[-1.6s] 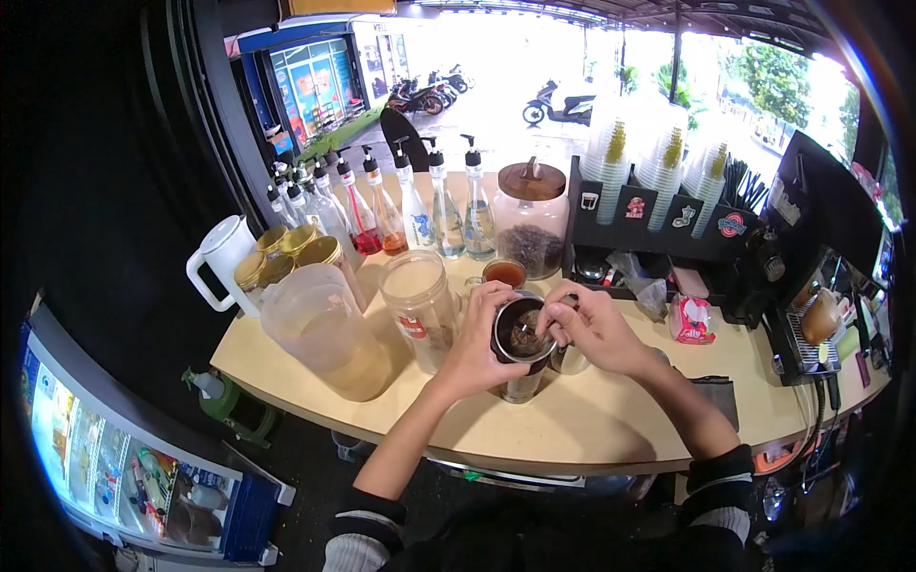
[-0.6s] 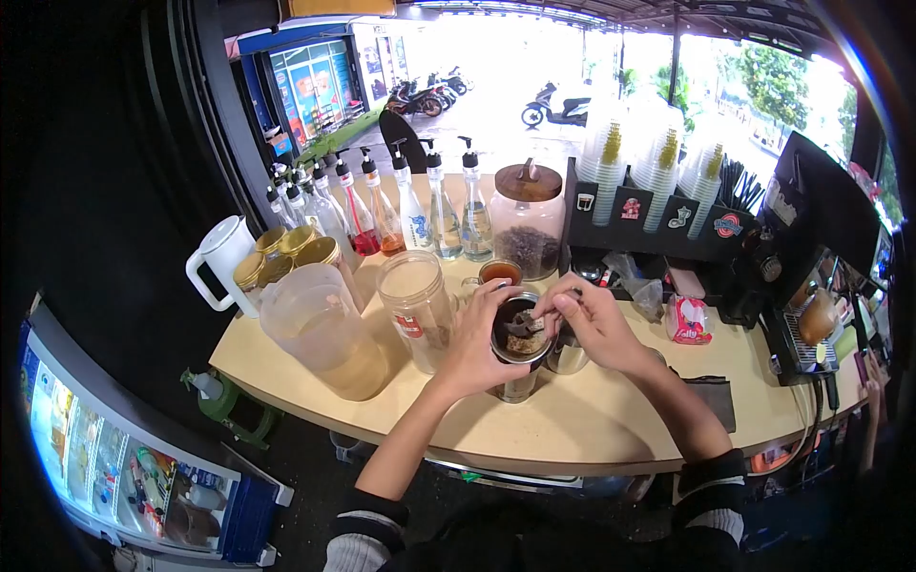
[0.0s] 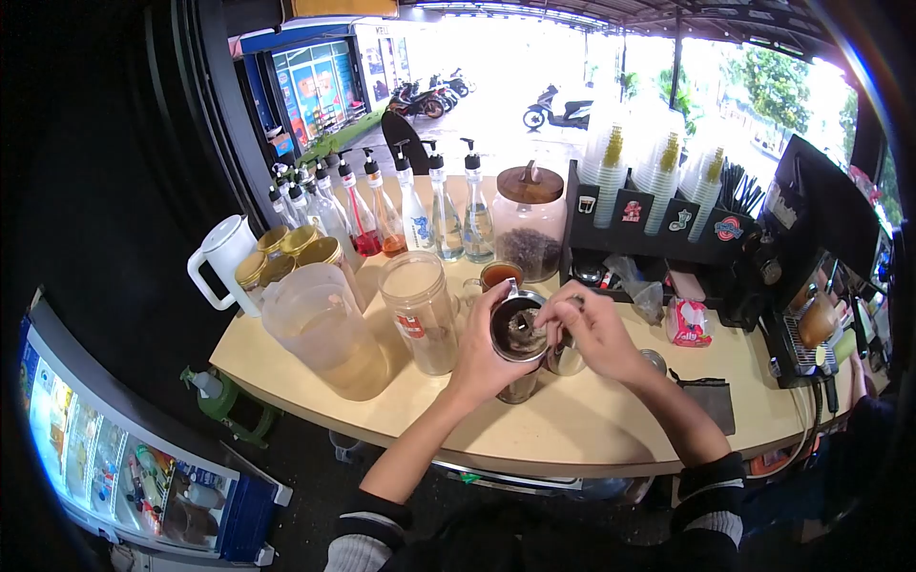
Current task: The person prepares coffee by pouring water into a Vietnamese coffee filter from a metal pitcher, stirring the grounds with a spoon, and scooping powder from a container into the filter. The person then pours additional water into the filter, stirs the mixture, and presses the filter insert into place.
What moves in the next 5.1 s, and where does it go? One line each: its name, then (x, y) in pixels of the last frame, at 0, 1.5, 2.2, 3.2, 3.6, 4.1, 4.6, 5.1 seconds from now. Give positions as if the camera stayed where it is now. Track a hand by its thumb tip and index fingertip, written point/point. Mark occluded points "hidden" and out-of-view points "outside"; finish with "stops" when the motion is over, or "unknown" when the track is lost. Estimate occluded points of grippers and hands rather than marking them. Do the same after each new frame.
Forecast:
metal spoon: (538, 320) (538, 317) (547, 303) (521, 312) (492, 310) (487, 319) stops
small steel pitcher: (565, 355) (565, 355) (565, 355) (565, 355) (574, 342) (602, 312) (564, 274) (551, 276)
left hand: (544, 353)/(508, 284) (526, 365)/(522, 290) (535, 361)/(513, 293) (528, 311)/(522, 309) (491, 309)/(486, 304) (462, 313)/(462, 311) (470, 317)/(468, 311) (472, 318)/(472, 313)
right hand: (557, 304)/(547, 317) (538, 303)/(544, 313) (573, 266)/(557, 281) (572, 291)/(566, 280) (599, 344)/(601, 345) (631, 296)/(632, 302) (592, 255)/(609, 257) (572, 260)/(595, 254)

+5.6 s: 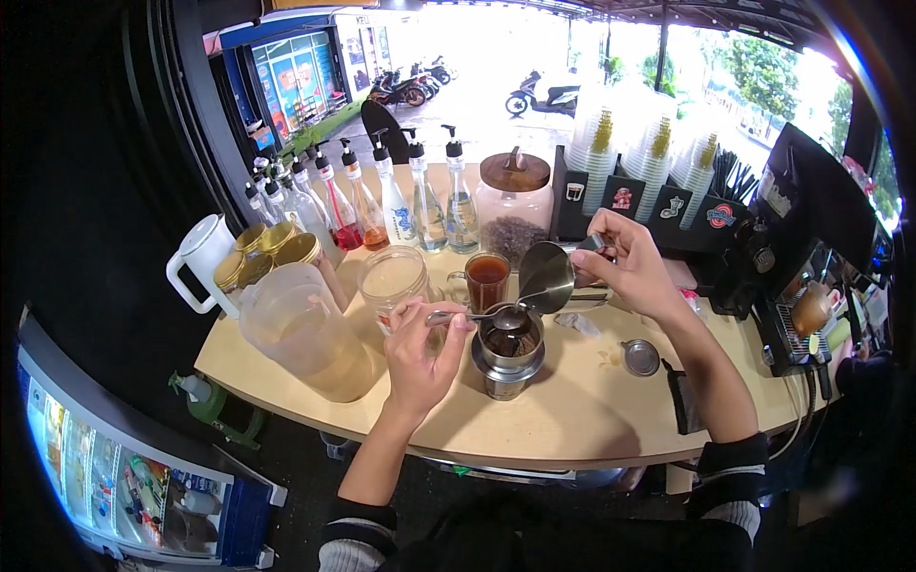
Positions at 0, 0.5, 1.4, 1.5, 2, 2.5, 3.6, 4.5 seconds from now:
metal spoon: (481, 316) (475, 317) (451, 309) (445, 310) (434, 316) (441, 319) (489, 335) (536, 339)
small steel pitcher: (551, 276) (557, 277) (544, 270) (547, 271) (532, 280) (547, 274) (576, 356) (578, 368)
left hand: (460, 316)/(459, 311) (453, 315)/(453, 310) (428, 312)/(427, 303) (420, 312)/(420, 303) (406, 319)/(410, 313) (413, 322)/(417, 316) (479, 339)/(480, 327) (530, 368)/(496, 307)
right hand: (572, 254)/(593, 252) (578, 259)/(604, 257) (568, 250)/(594, 246) (571, 249)/(598, 246) (554, 256)/(571, 252) (569, 256)/(594, 252) (603, 343)/(610, 348) (562, 318)/(555, 303)

